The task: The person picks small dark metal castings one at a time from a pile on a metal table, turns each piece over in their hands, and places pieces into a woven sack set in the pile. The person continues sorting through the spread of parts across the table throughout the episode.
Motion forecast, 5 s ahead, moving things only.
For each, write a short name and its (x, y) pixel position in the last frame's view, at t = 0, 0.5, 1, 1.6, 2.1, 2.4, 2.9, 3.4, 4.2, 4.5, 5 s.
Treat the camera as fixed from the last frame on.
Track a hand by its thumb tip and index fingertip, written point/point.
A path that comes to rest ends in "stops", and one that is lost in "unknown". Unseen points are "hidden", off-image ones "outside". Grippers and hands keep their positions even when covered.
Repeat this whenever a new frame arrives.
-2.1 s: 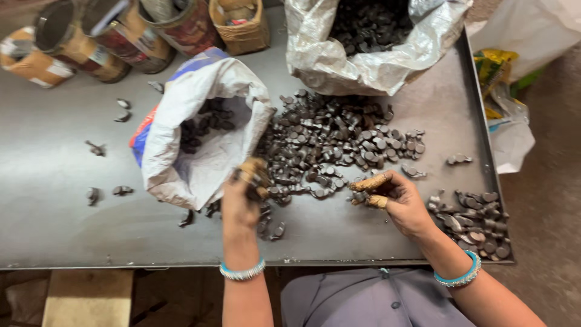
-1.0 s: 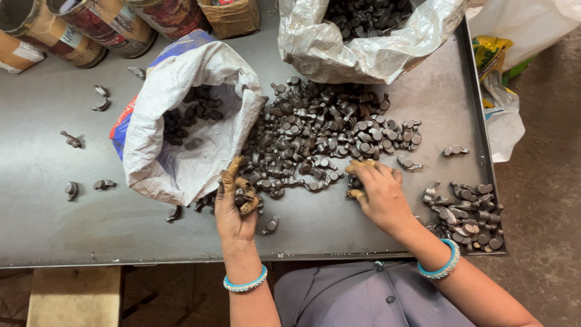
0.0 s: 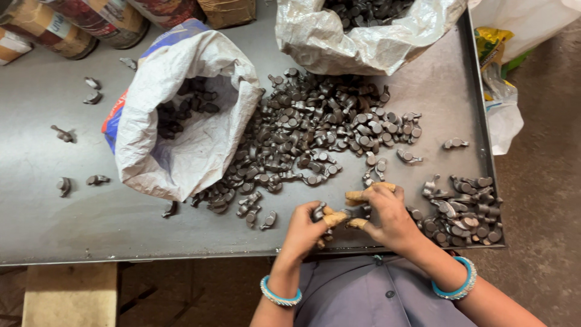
handful of dark metal castings: (320, 218) (249, 197) (326, 215) (328, 222) (332, 235) (335, 236) (336, 234) (254, 204) (306, 217) (311, 220) (320, 224)
dark metal casting: hidden (368, 210) (360, 213) (353, 210) (358, 212) (359, 210) (358, 217) hidden hidden hidden hidden
dark metal casting: hidden (359, 184) (359, 184) (359, 184) (359, 184) (359, 184) (359, 184) (356, 192) (376, 201) (372, 200) (367, 210)
left hand: (338, 217)/(334, 217) (236, 173)/(240, 168) (345, 213)/(341, 212) (338, 210)/(337, 209) (339, 207)/(348, 220) (343, 207)/(351, 223) (346, 209)/(353, 215) (241, 178)/(259, 173) (306, 193)/(316, 199) (312, 196)/(321, 203) (327, 203)/(330, 208)
right hand: (358, 222)/(355, 196) (363, 223)/(374, 194) (361, 222)/(366, 199) (366, 215)/(364, 197) (375, 204)/(364, 200) (376, 199)/(370, 202) (370, 210)/(362, 207) (362, 199)/(346, 179) (386, 201)/(367, 195) (383, 204)/(370, 193) (379, 211)/(372, 198)

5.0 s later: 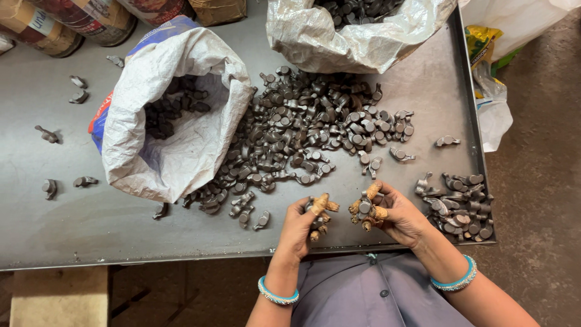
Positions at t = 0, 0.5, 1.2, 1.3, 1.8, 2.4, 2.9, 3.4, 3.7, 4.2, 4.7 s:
handful of dark metal castings: (316, 221) (323, 218) (252, 200) (276, 201) (319, 221) (321, 222) (288, 209) (294, 201) (295, 203) (320, 207) (319, 220)
dark metal casting: (365, 207) (346, 217) hidden hidden hidden hidden hidden hidden hidden hidden hidden
dark metal casting: hidden hidden (325, 179) (328, 185) (344, 206) (330, 211) hidden hidden hidden hidden hidden
dark metal casting: hidden hidden hidden hidden hidden (304, 180) (309, 180) (339, 206) (340, 201) (365, 197) (327, 217)
left hand: (323, 199)/(326, 204) (340, 212)/(339, 205) (254, 176)/(250, 166) (290, 187)/(284, 176) (331, 205)/(331, 207) (317, 194)/(329, 203) (300, 202)/(298, 189) (308, 195)/(305, 186) (313, 199)/(310, 183) (335, 206)/(336, 198) (314, 192)/(334, 196)
right hand: (376, 207)/(369, 193) (356, 220)/(351, 198) (336, 182)/(323, 167) (338, 187)/(331, 171) (356, 202)/(353, 187) (342, 208)/(339, 199) (321, 176)/(309, 167) (349, 207)/(330, 191) (352, 205)/(347, 188) (375, 196)/(360, 191) (350, 215)/(344, 199)

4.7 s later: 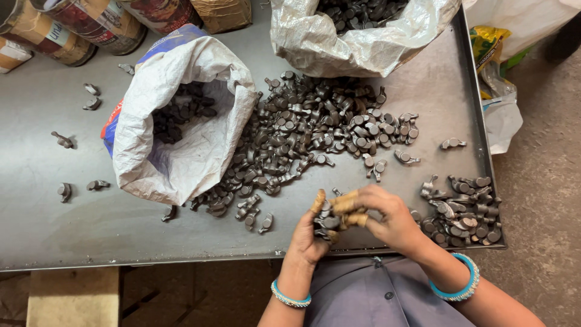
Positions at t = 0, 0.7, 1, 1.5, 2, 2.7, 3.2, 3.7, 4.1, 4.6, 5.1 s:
handful of dark metal castings: (324, 223) (304, 215) (310, 214) (339, 223) (360, 5) hidden hidden hidden hidden hidden hidden
dark metal casting: hidden (365, 199) (374, 198) (346, 213) hidden hidden hidden hidden hidden hidden hidden
dark metal casting: hidden hidden hidden hidden (382, 170) (363, 197) (364, 199) (299, 185) hidden hidden hidden
left hand: (319, 195)/(339, 199) (296, 189)/(317, 190) (305, 189)/(325, 191) (336, 194)/(352, 202) (318, 14)/(353, 2) (360, 212)/(348, 199) (348, 202)/(345, 196) (292, 183)/(291, 181) (255, 212)/(229, 199) (290, 219)/(270, 195) (310, 198)/(303, 177)
right hand: (356, 218)/(349, 202) (375, 198)/(362, 188) (384, 196)/(364, 192) (360, 218)/(358, 206) (396, 178)/(382, 155) (379, 199)/(382, 185) (376, 199)/(370, 188) (349, 205)/(344, 183) (280, 208)/(268, 181) (311, 195)/(295, 181) (357, 200)/(351, 178)

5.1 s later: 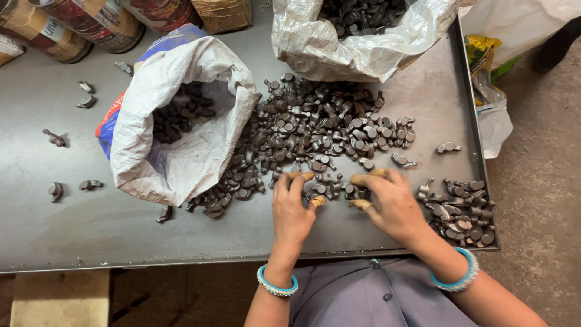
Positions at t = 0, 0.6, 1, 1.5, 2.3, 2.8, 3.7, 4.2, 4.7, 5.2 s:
dark metal casting: (352, 191) (361, 200) (362, 204) hidden hidden hidden hidden hidden hidden hidden
dark metal casting: hidden hidden hidden (360, 197) (362, 211) hidden hidden hidden hidden hidden
dark metal casting: hidden hidden hidden hidden hidden (355, 190) (356, 202) (359, 208) (335, 223) hidden
left hand: (312, 201)/(305, 178) (358, 218)/(334, 191) (358, 225)/(351, 210) (309, 191)/(308, 188) (342, 216)/(334, 207) (238, 169)/(234, 158) (342, 209)/(338, 199) (340, 208)/(338, 199) (333, 203)/(341, 205) (324, 207)/(303, 194)
right hand: (361, 203)/(356, 180) (374, 200)/(373, 180) (372, 203)/(368, 185) (376, 202)/(373, 187) (363, 221)/(359, 199) (358, 194)/(349, 180) (369, 200)/(360, 191) (373, 205)/(364, 196) (359, 226)/(357, 210) (362, 210)/(360, 190)

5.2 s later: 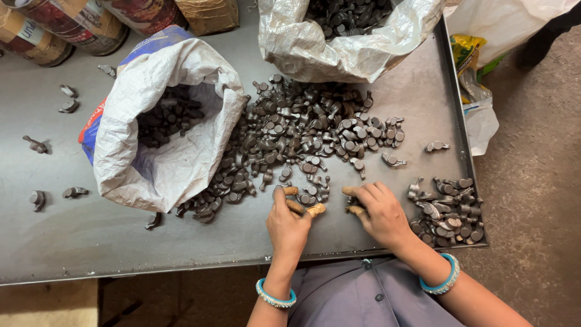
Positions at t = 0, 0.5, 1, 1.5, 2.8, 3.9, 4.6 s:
dark metal casting: hidden hidden hidden hidden hidden (326, 200) (349, 200)
small bunch of dark metal castings: hidden (302, 204) (328, 230) hidden (314, 218) (218, 193) (322, 224)
left hand: (315, 208)/(293, 195) (313, 200)/(305, 186) (343, 216)/(339, 217) (339, 210)/(348, 214) (330, 212)/(325, 189) (203, 171)/(197, 158) (347, 221)/(334, 211)
right hand: (353, 210)/(351, 190) (362, 211)/(357, 196) (358, 212)/(354, 198) (360, 207)/(360, 205) (374, 204)/(357, 194) (342, 201)/(327, 190) (362, 200)/(363, 186)

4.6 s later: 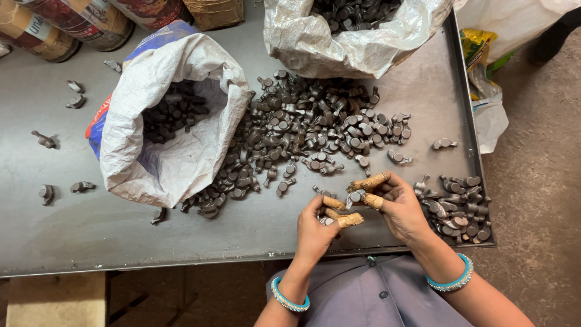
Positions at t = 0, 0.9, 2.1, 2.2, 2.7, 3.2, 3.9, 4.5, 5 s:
dark metal casting: (355, 197) (339, 210) hidden hidden hidden hidden hidden hidden hidden
dark metal casting: hidden hidden (369, 195) (370, 196) (349, 208) hidden hidden hidden hidden
dark metal casting: hidden hidden hidden hidden hidden hidden (339, 197) (338, 209) (343, 210)
small bunch of dark metal castings: (327, 221) (328, 224) (288, 200) (294, 201) (307, 215) (271, 198) (313, 216) (327, 224) (328, 226)
left hand: (352, 218)/(339, 208) (325, 202)/(336, 207) (307, 201)/(293, 177) (314, 202)/(300, 180) (328, 214)/(324, 212) (271, 178)/(274, 175) (328, 204)/(331, 194) (327, 201)/(338, 207) (329, 202)/(337, 208)
right hand: (368, 197)/(370, 183) (353, 215)/(347, 200) (381, 192)/(359, 185) (381, 193)/(360, 187) (359, 208)/(354, 192) (351, 189)/(351, 170) (351, 206)/(355, 178) (352, 219)/(358, 183) (359, 210)/(357, 192)

